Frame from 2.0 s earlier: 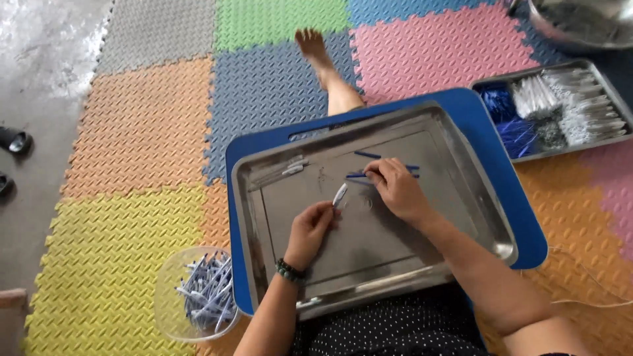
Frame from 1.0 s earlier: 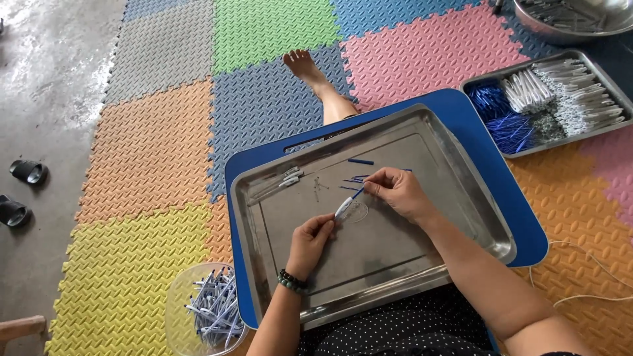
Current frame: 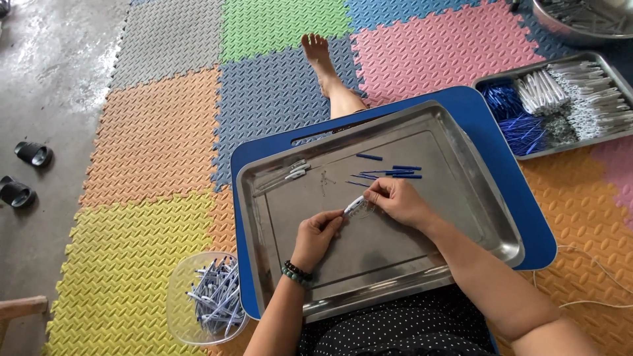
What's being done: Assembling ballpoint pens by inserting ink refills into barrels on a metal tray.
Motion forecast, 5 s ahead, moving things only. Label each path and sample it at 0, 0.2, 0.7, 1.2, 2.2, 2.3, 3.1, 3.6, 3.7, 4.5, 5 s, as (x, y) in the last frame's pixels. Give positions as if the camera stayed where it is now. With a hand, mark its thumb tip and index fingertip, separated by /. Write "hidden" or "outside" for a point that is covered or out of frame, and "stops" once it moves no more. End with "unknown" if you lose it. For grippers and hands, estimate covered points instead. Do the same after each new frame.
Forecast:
white pen barrel: (286, 179) (286, 179) (286, 179) (286, 179) (286, 179) (286, 179) (286, 179) (286, 184) (287, 187) (339, 213) (340, 214)
left hand: (340, 219)/(344, 212) (340, 219)/(344, 212) (336, 219)/(343, 213) (340, 220)/(343, 212) (337, 218)/(344, 214) (337, 219)/(344, 214) (197, 262)/(189, 251) (288, 189)/(283, 181) (288, 192)/(285, 187) (338, 221)/(339, 207) (338, 223)/(340, 209)
right hand: (364, 192)/(365, 199) (365, 191)/(365, 199) (365, 193)/(362, 197) (366, 189)/(372, 201) (361, 190)/(369, 207) (360, 191)/(367, 207) (333, 181)/(336, 173) (376, 187)/(374, 182) (387, 175)/(386, 170) (358, 200)/(355, 197) (357, 205)/(351, 200)

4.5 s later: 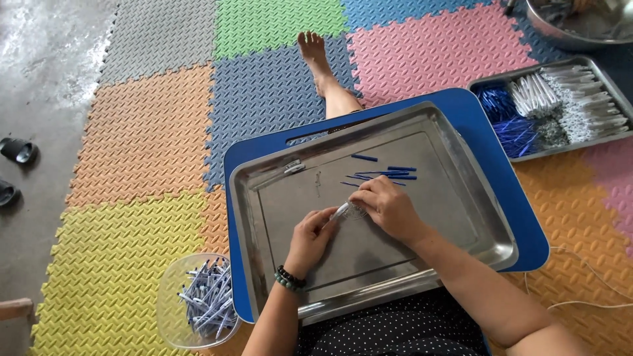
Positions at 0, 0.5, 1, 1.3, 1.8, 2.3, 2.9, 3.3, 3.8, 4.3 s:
white pen barrel: (336, 215) (338, 216) (323, 209) (328, 209) (326, 207) (327, 211) (322, 207) (328, 207) (336, 210) (337, 210)
blue pen plunger: hidden hidden hidden hidden hidden hidden hidden (396, 173) (351, 181) (349, 194)
left hand: (335, 223)/(336, 208) (335, 224)/(337, 210) (322, 217)/(324, 205) (327, 217)/(326, 205) (325, 215)/(325, 205) (327, 217)/(328, 206) (322, 217)/(325, 204) (329, 218)/(329, 206) stops
right hand: (356, 202)/(352, 199) (355, 206)/(349, 202) (373, 192)/(372, 189) (370, 189)/(366, 185) (368, 191)/(363, 190) (370, 187)/(363, 187) (384, 163)/(376, 159) (402, 174)/(403, 171) (349, 189)/(344, 166) (352, 187)/(350, 179)

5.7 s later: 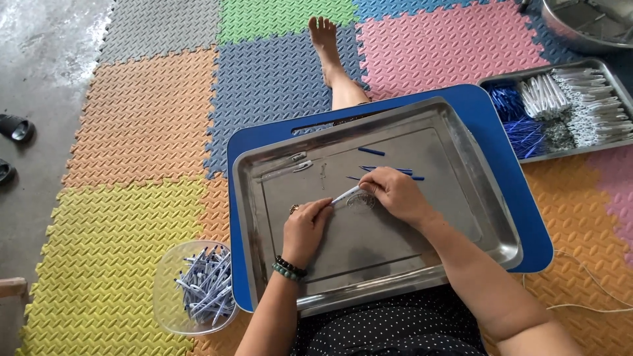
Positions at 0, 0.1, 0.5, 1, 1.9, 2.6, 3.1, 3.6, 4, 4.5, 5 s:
white pen barrel: (294, 168) (294, 168) (294, 168) (294, 168) (294, 168) (293, 168) (338, 197) (344, 201) (339, 200) (331, 196) (334, 197)
left hand: (329, 209)/(331, 200) (328, 209)/(331, 202) (330, 210)/(333, 203) (331, 211)/(335, 204) (182, 268)/(178, 261) (294, 173)/(291, 166) (329, 205)/(333, 197) (335, 209)/(341, 200) (330, 208)/(337, 200) (322, 205)/(328, 197) (323, 205)/(328, 198)
right hand: (361, 184)/(360, 187) (362, 185)/(360, 188) (363, 182)/(364, 191) (365, 179)/(370, 196) (335, 177)/(317, 181) (370, 185)/(364, 182) (364, 184)/(363, 180) (360, 193)/(356, 188) (367, 184)/(362, 177) (373, 181)/(369, 178) (375, 182)/(370, 179)

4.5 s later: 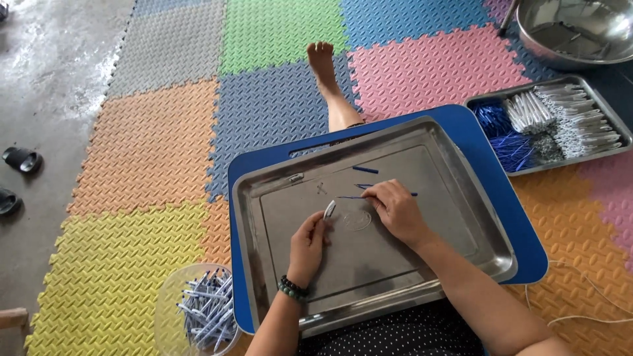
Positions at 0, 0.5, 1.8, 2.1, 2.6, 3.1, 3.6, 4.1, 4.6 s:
white pen barrel: (327, 214) (330, 214) (338, 218) (339, 219) (341, 222) (341, 222) (341, 225) (342, 224) (346, 223)
blue pen plunger: (412, 194) (412, 194) (367, 200) (361, 208) (357, 211) hidden hidden hidden hidden
left hand: (319, 223)/(326, 215) (320, 223)/(325, 216) (331, 226)/(335, 218) (331, 227)/(336, 218) (332, 229)/(335, 222) (334, 231)/(336, 225) (337, 231)/(340, 227) (339, 234)/(341, 229) (340, 236)/(344, 230)
right hand: (368, 198)/(364, 195) (370, 199)/(364, 197) (380, 206)/(374, 198) (373, 211)/(367, 205) (362, 206)/(362, 203) (358, 214)/(356, 213) stops

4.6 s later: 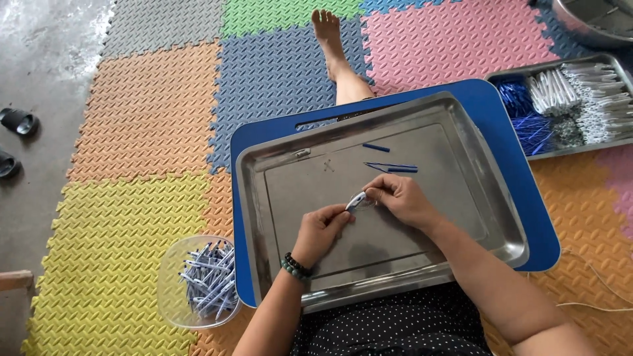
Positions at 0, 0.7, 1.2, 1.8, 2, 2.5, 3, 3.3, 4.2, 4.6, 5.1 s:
white pen barrel: (354, 203) (191, 247) hidden hidden hidden hidden hidden hidden hidden hidden hidden
white pen barrel: (295, 155) (295, 155) (289, 158) (309, 172) (326, 176) (342, 188) (351, 199) (339, 201) (339, 191) stops
thin blue ink refill: (379, 169) (379, 169) (379, 169) (379, 169) (381, 170) (386, 171) (390, 172) (392, 173) (375, 182) (373, 181) hidden
left hand: (347, 215)/(350, 209) (191, 258)/(192, 255) (281, 164)/(284, 150) (304, 190)/(306, 178) (318, 193)/(320, 181) (332, 204)/(335, 193) (343, 217)/(345, 206) (339, 212)/(341, 201) (330, 208)/(333, 196) (332, 208)/(333, 197) (336, 211)/(340, 200)
right hand: (367, 190)/(363, 193) (390, 153)/(387, 149) (306, 151)/(305, 148) (329, 156)/(328, 153) (339, 165)/(339, 160) (359, 175)/(356, 174) (364, 188)/(359, 180) (401, 172)/(401, 167) (394, 181)/(388, 177) (399, 181)/(392, 176) (371, 164)/(361, 159)

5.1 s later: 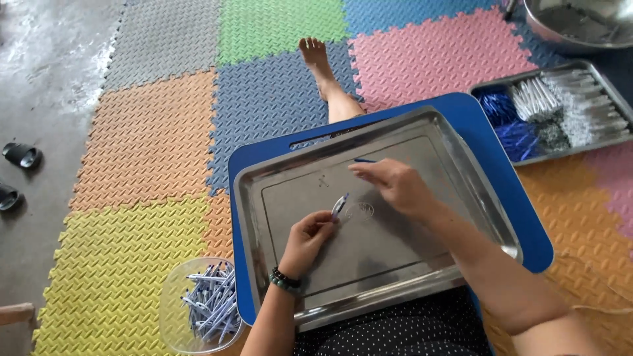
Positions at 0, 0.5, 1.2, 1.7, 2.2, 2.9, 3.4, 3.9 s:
blue pen plunger: (385, 181) (379, 181) (362, 193) (360, 193) (355, 199) (360, 198) (358, 202) hidden
right hand: (362, 177)/(353, 174) (385, 183)/(385, 180) (360, 197)/(362, 184) (362, 198)/(356, 188) (361, 200)/(353, 197) (364, 193)/(359, 181) (361, 196)/(361, 196) (359, 199)/(359, 201)

